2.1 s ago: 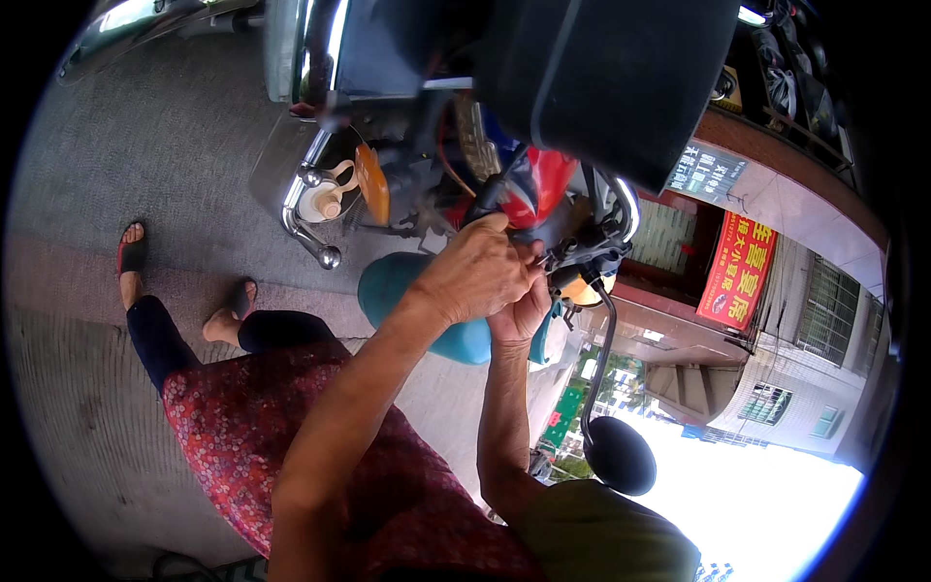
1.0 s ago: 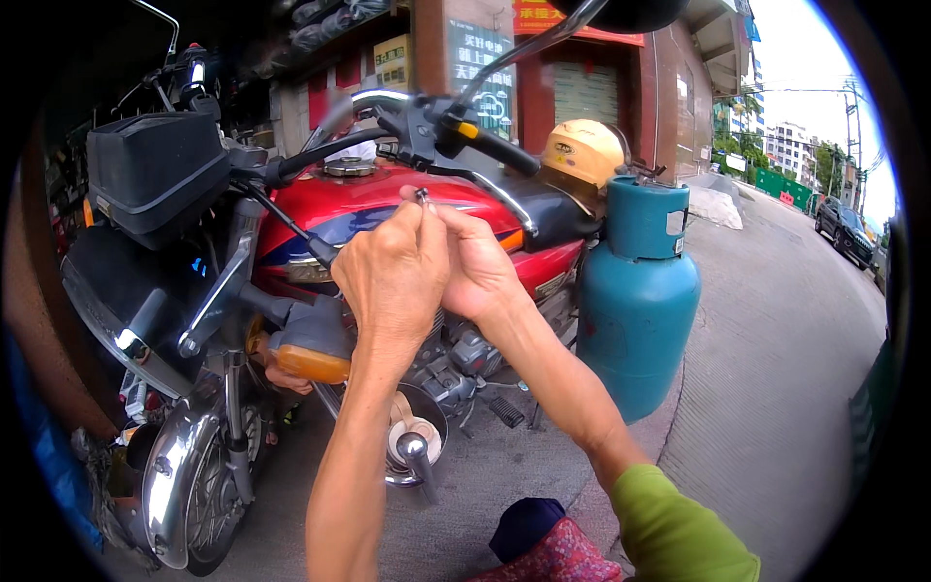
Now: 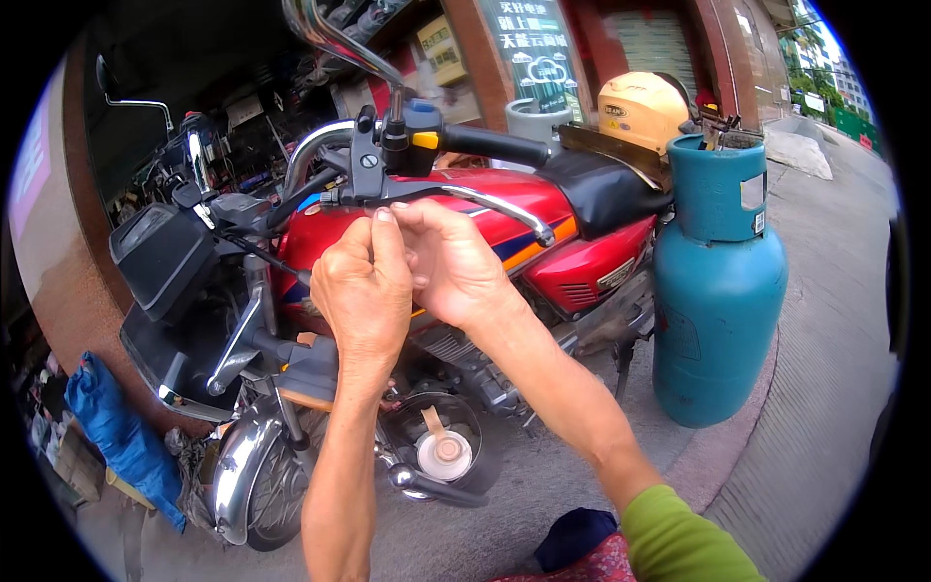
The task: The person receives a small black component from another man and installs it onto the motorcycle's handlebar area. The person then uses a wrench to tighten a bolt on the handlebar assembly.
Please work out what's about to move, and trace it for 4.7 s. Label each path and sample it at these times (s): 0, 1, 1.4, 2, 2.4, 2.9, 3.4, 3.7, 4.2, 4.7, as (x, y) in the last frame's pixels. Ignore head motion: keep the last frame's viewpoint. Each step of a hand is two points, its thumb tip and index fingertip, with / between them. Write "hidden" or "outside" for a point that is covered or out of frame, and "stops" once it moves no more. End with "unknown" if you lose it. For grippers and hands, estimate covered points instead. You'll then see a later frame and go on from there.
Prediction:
black clutch cable: (284, 268) (273, 269) (260, 262) (288, 240) (307, 226) (332, 209) (333, 217) (334, 221) (340, 232) (346, 242)
silver clutch lever: (489, 202) (497, 182) (507, 191) (506, 194) (508, 197) (502, 203) stops
left hand: (382, 215)/(396, 243) (395, 245)/(378, 257) (373, 244)/(358, 265) (324, 223)/(310, 230) (326, 235)/(314, 221) (325, 231)/(314, 220) (335, 245)/(316, 262) (327, 245)/(306, 256) (332, 245)/(321, 261) (308, 241)/(309, 259)
right hand: (402, 195)/(395, 213) (401, 172)/(400, 184) (403, 175)/(401, 180) (404, 178)/(406, 183) (409, 188)/(404, 200) (382, 103)/(401, 98) (422, 110)/(438, 121) (429, 133)/(441, 135) (427, 147)/(429, 145) (408, 160)/(414, 152)

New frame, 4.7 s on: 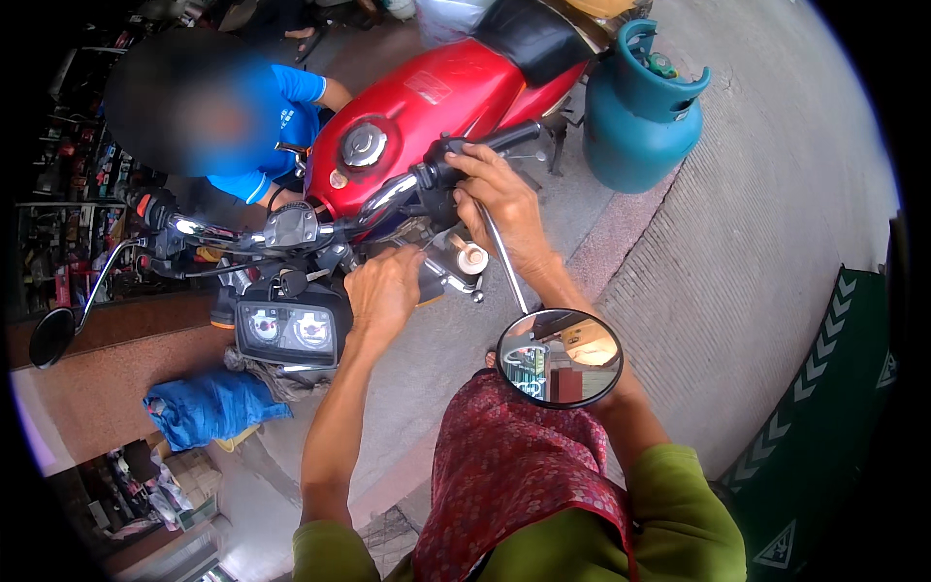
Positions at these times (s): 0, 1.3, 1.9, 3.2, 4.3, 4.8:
black clutch cable: (433, 240) (410, 262) (403, 251) (396, 258) stops
left hand: (417, 256)/(413, 256) (377, 247)/(377, 236) (420, 210)/(418, 227) (420, 217)/(416, 223) (412, 217)/(410, 232) (412, 215)/(410, 240)
right hand: (462, 194)/(466, 190) (428, 249)/(401, 256) (419, 240)/(391, 250) (417, 237)/(384, 248) (408, 243)/(380, 246) (408, 244)/(377, 248)

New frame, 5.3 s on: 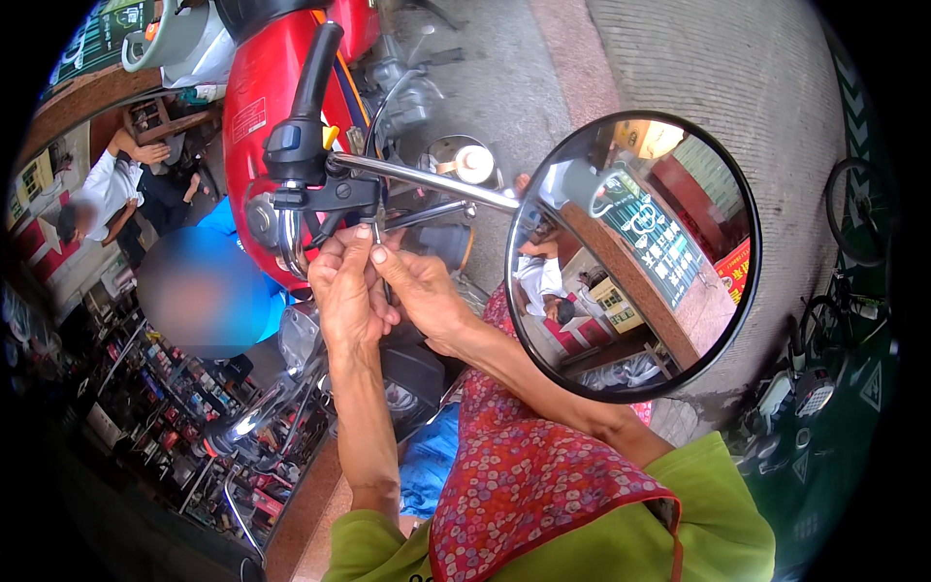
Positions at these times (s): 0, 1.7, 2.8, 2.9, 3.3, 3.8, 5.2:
black clutch cable: (386, 284) (378, 260) (376, 279) (376, 279) (382, 265) (388, 259) (376, 252)
left hand: (359, 225)/(368, 233) (387, 273)/(376, 250) (433, 255)/(378, 308) (433, 246)/(378, 303) (371, 317)/(382, 289) (378, 313)/(377, 289) (379, 235)/(392, 223)
right hand: (382, 248)/(366, 279) (439, 105)/(452, 103) (300, 106)/(324, 88) stops

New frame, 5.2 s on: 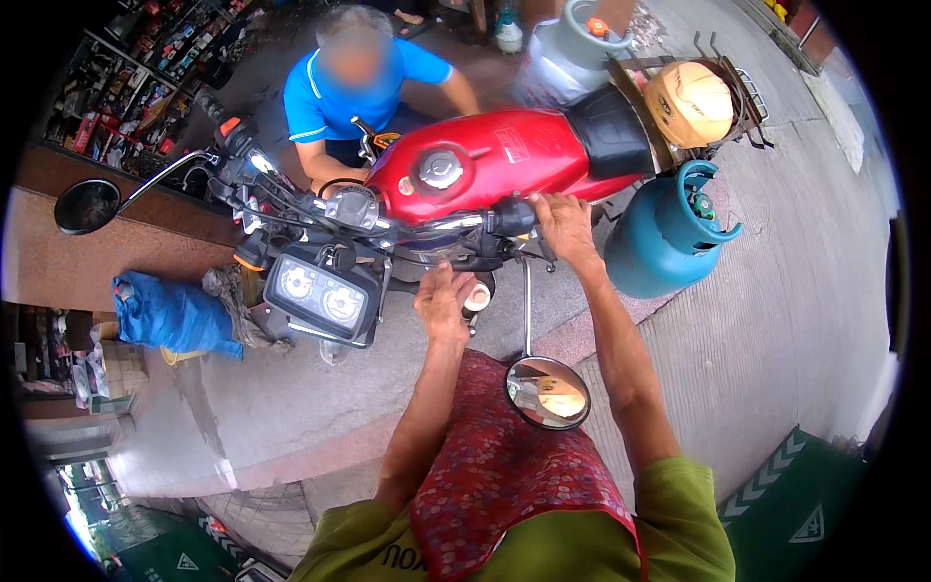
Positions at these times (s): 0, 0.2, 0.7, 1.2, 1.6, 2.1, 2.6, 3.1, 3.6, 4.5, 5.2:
black clutch cable: (444, 269) (442, 265) (447, 269) (422, 274) stops
left hand: (445, 262)/(453, 268) (426, 258)/(440, 260) (438, 255)/(447, 258) (423, 372)/(429, 374) (386, 471)/(394, 472) (359, 429)/(364, 429) (367, 428)/(369, 428) (296, 339)/(295, 336) (307, 358)/(306, 356) (238, 313)/(238, 307) (298, 338)/(294, 328)
right hand: (534, 198)/(538, 204) (532, 196)/(537, 202) (531, 198)/(536, 202) (541, 197)/(547, 199) (568, 185)/(571, 184) (580, 172)/(593, 161) (584, 195)/(587, 170) (442, 241)/(453, 194) (444, 261)/(418, 214) (668, 326)/(674, 334) (564, 235)/(559, 201)

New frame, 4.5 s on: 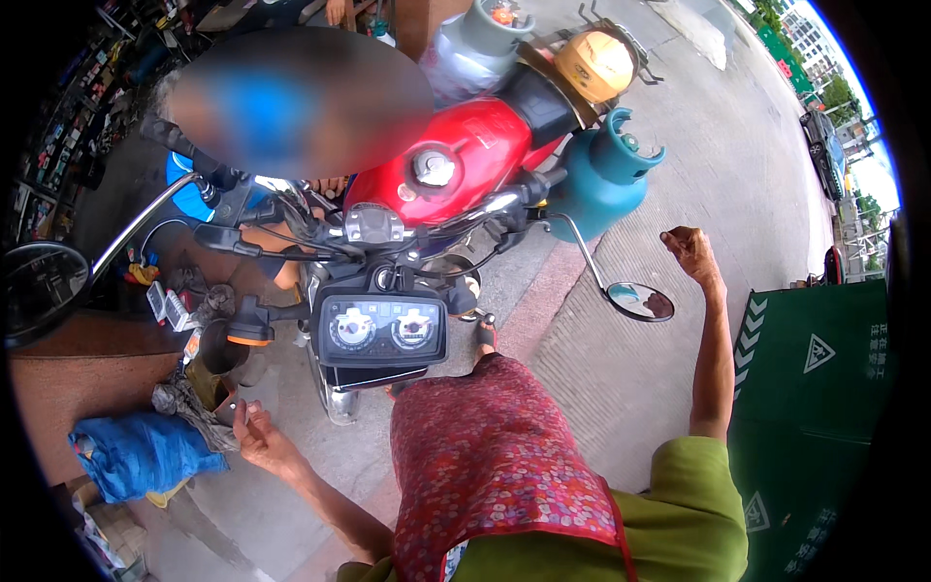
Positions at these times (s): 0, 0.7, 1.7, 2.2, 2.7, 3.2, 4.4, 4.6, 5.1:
left hand: (253, 404)/(245, 398) (386, 384)/(371, 376) (285, 287)/(255, 296) (387, 299)/(351, 297) (508, 292)/(447, 279) (516, 285)/(450, 275) (428, 283)/(447, 275) (427, 285)/(449, 275) (426, 271)/(438, 263)
right hand: (663, 235)/(665, 241) (548, 199)/(537, 172) (554, 206)/(547, 199) (543, 201)/(537, 194) (542, 194)/(531, 189) (539, 196)/(530, 188) (539, 199)/(532, 188) (536, 196)/(530, 189) (532, 196)/(528, 187)

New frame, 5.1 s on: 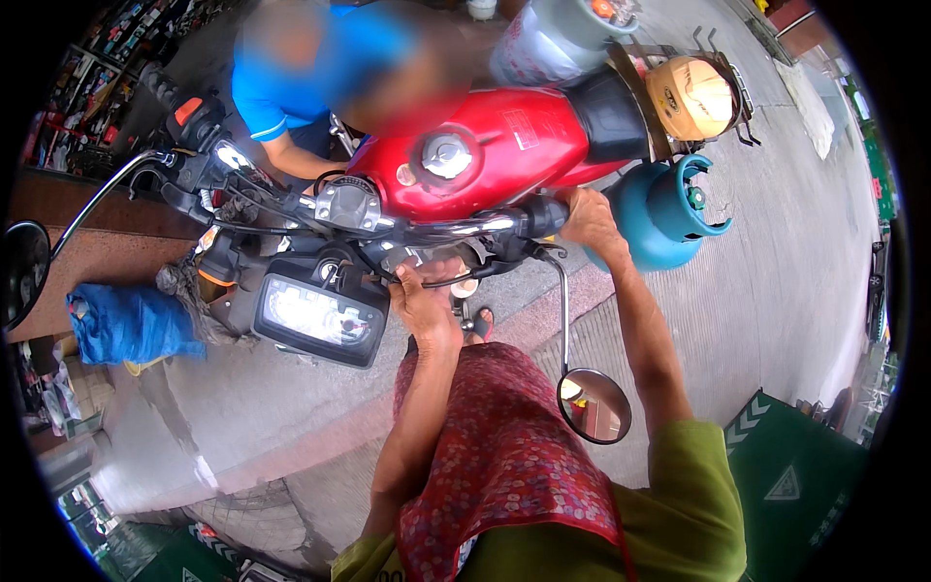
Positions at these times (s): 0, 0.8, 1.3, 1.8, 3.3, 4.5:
left hand: (398, 266)/(418, 259) (380, 267)/(416, 260) (382, 252)/(418, 255) (385, 254)/(418, 254) (436, 273)/(446, 269) (362, 397)/(378, 392)
right hand: (558, 216)/(558, 205) (561, 220)/(562, 203) (559, 230)/(564, 210) (560, 228)/(562, 211) (563, 226)/(566, 204) (646, 202)/(641, 169)

